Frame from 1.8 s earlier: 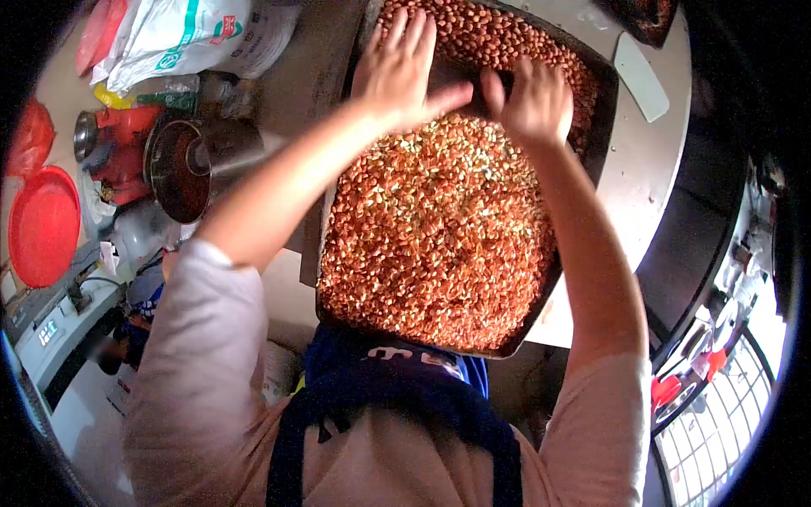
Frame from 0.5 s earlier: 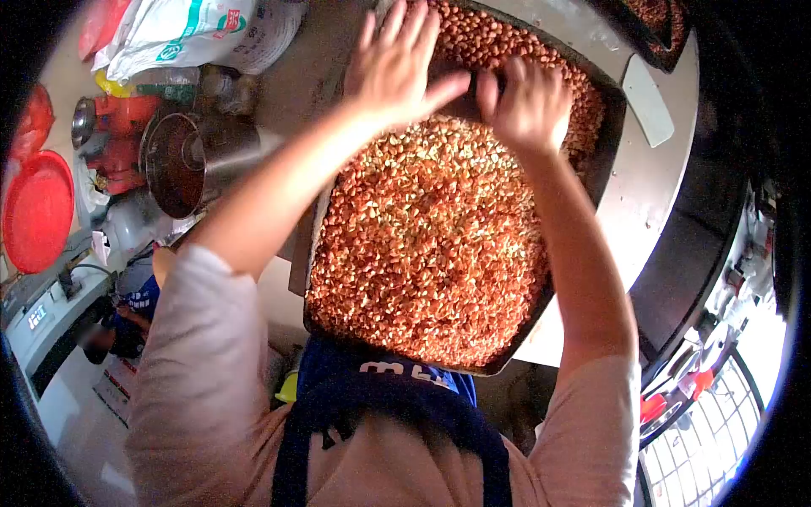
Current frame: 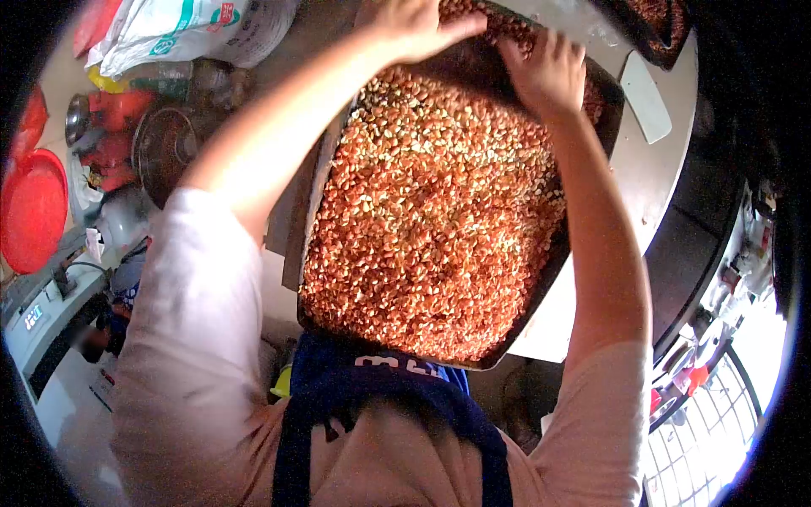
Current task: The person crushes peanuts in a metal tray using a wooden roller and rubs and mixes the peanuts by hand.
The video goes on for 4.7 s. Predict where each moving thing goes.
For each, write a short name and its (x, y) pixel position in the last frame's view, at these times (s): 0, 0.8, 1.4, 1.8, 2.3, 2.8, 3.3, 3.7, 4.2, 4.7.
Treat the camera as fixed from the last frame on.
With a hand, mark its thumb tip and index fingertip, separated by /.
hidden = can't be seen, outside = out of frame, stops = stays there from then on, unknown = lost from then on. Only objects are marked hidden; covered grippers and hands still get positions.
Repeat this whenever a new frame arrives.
dark wooden roller: (466, 63) (482, 117) (550, 94) (522, 149) (528, 167) (550, 85) (548, 100) (529, 110) (464, 46) (489, 68)
left hand: (477, 20)/outside (448, 134)/(477, 73) (564, 73)/(529, 1) (517, 218)/(517, 140) (516, 246)/(508, 158) (557, 63)/outside (574, 93)/(548, 15) (477, 114)/(509, 69) outside (496, 30)/outside
right hand: (500, 42)/(544, 30) (506, 159)/(536, 106) (572, 63)/(595, 43) (538, 178)/(576, 150) (539, 208)/(579, 171) (573, 53)/(608, 29) (571, 74)/(596, 63) (552, 148)/(578, 92) (500, 8)/outside (511, 46)/(561, 37)

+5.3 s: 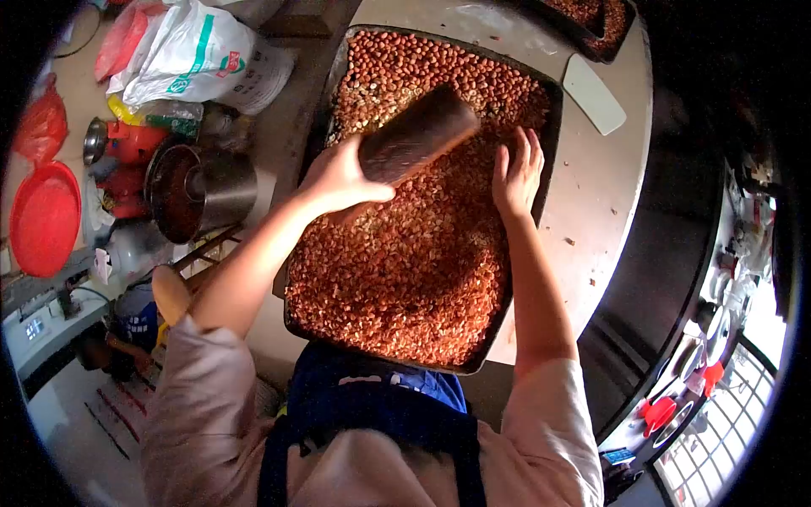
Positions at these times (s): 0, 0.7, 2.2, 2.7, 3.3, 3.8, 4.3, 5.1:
dark wooden roller: (408, 143) (303, 215) (234, 292) (247, 266) (292, 286) (271, 342) (261, 327) (298, 338)
rectangular metal tray: (424, 196) (424, 196) (428, 192) (441, 229) stops
batch of red-skinned peanuts: (422, 218) (406, 211) (423, 225) (463, 256) (445, 253) stops
left hand: (387, 193)/(372, 142) (294, 247)/(298, 221) (221, 327)/(259, 289) (245, 300)/(257, 273) (288, 320)/(293, 287) (279, 370)/(288, 343) (258, 356)/(270, 324) (302, 367)/(305, 337)
right hand: (506, 144)/(520, 130) (362, 128)/(347, 95) (303, 202)/(321, 164) (380, 340)/(360, 314) (412, 226)/(415, 197) (360, 49)/(367, 48) (383, 183)/(393, 177) (424, 212)/(431, 204)

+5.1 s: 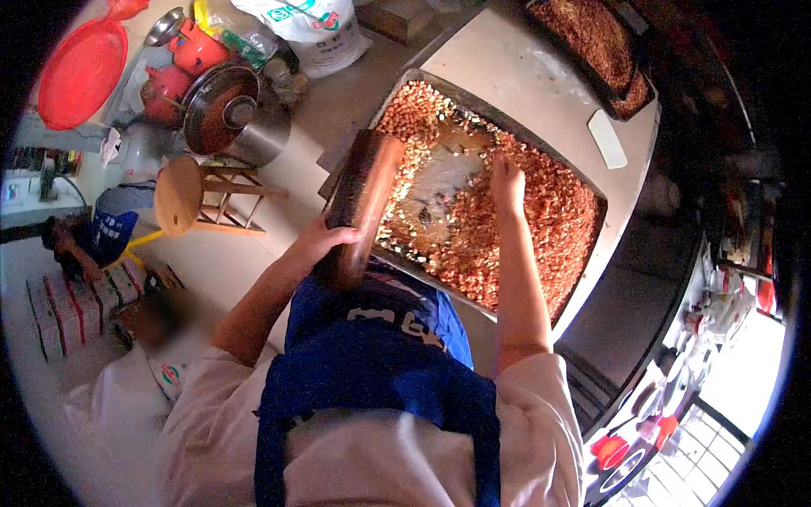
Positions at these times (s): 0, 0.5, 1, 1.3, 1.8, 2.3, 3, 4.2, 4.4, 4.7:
dark wooden roller: (360, 209) (493, 232) (520, 252) (513, 258) (498, 254) (501, 257) (425, 217) (436, 236) (431, 237) (424, 234)
batch of red-skinned peanuts: (484, 215) (484, 215) (480, 204) (480, 206) (480, 205) (476, 194) stops
left hand: (357, 233)/(357, 218) (383, 213)/(367, 181) (413, 172)/(388, 136) (438, 160)/(431, 119) (433, 125)/(426, 96) (350, 109)/(353, 69) (237, 139)/(226, 112) (265, 161)/(262, 145) (262, 173)/(256, 151) (257, 189)/(245, 165)
right hand: (489, 155)/(490, 157) (496, 238)/(495, 220) (519, 265)/(523, 244) (510, 269)/(519, 251) (489, 264)/(506, 251) (490, 271)/(514, 253) (411, 235)/(442, 207) (424, 250)/(454, 229) (418, 253)/(446, 226) (410, 252)/(439, 222)

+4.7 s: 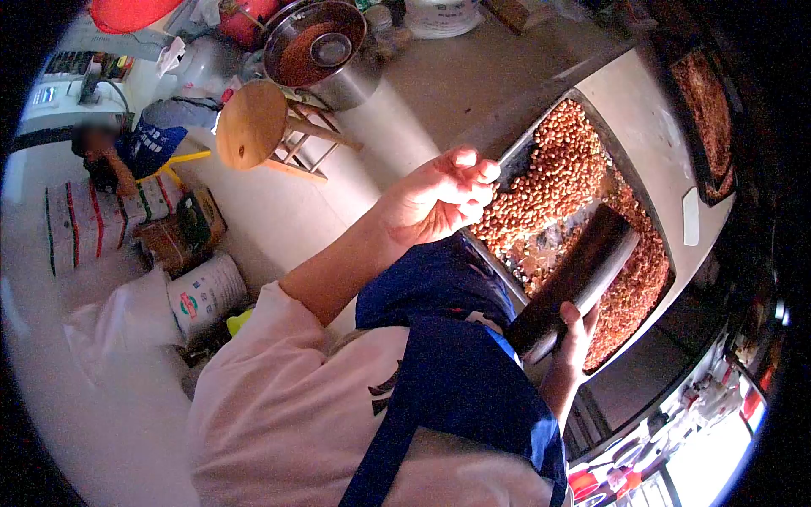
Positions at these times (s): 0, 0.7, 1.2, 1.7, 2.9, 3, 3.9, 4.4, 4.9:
dark wooden roller: (574, 284) (577, 274) (579, 268) (359, 229) (517, 237) (519, 250) (540, 224) (545, 203) (529, 219)
batch of red-skinned peanuts: (580, 226) (580, 226) (580, 226) (580, 230) (594, 242) stops
left hand: (463, 196)/(458, 160) (495, 203)/(483, 182) (565, 259)/(562, 224) (341, 216)/(358, 198) (511, 261)/(547, 227) (513, 262)/(555, 243) (539, 221)/(547, 166) (561, 184)/(558, 132) (516, 227)/(554, 191)

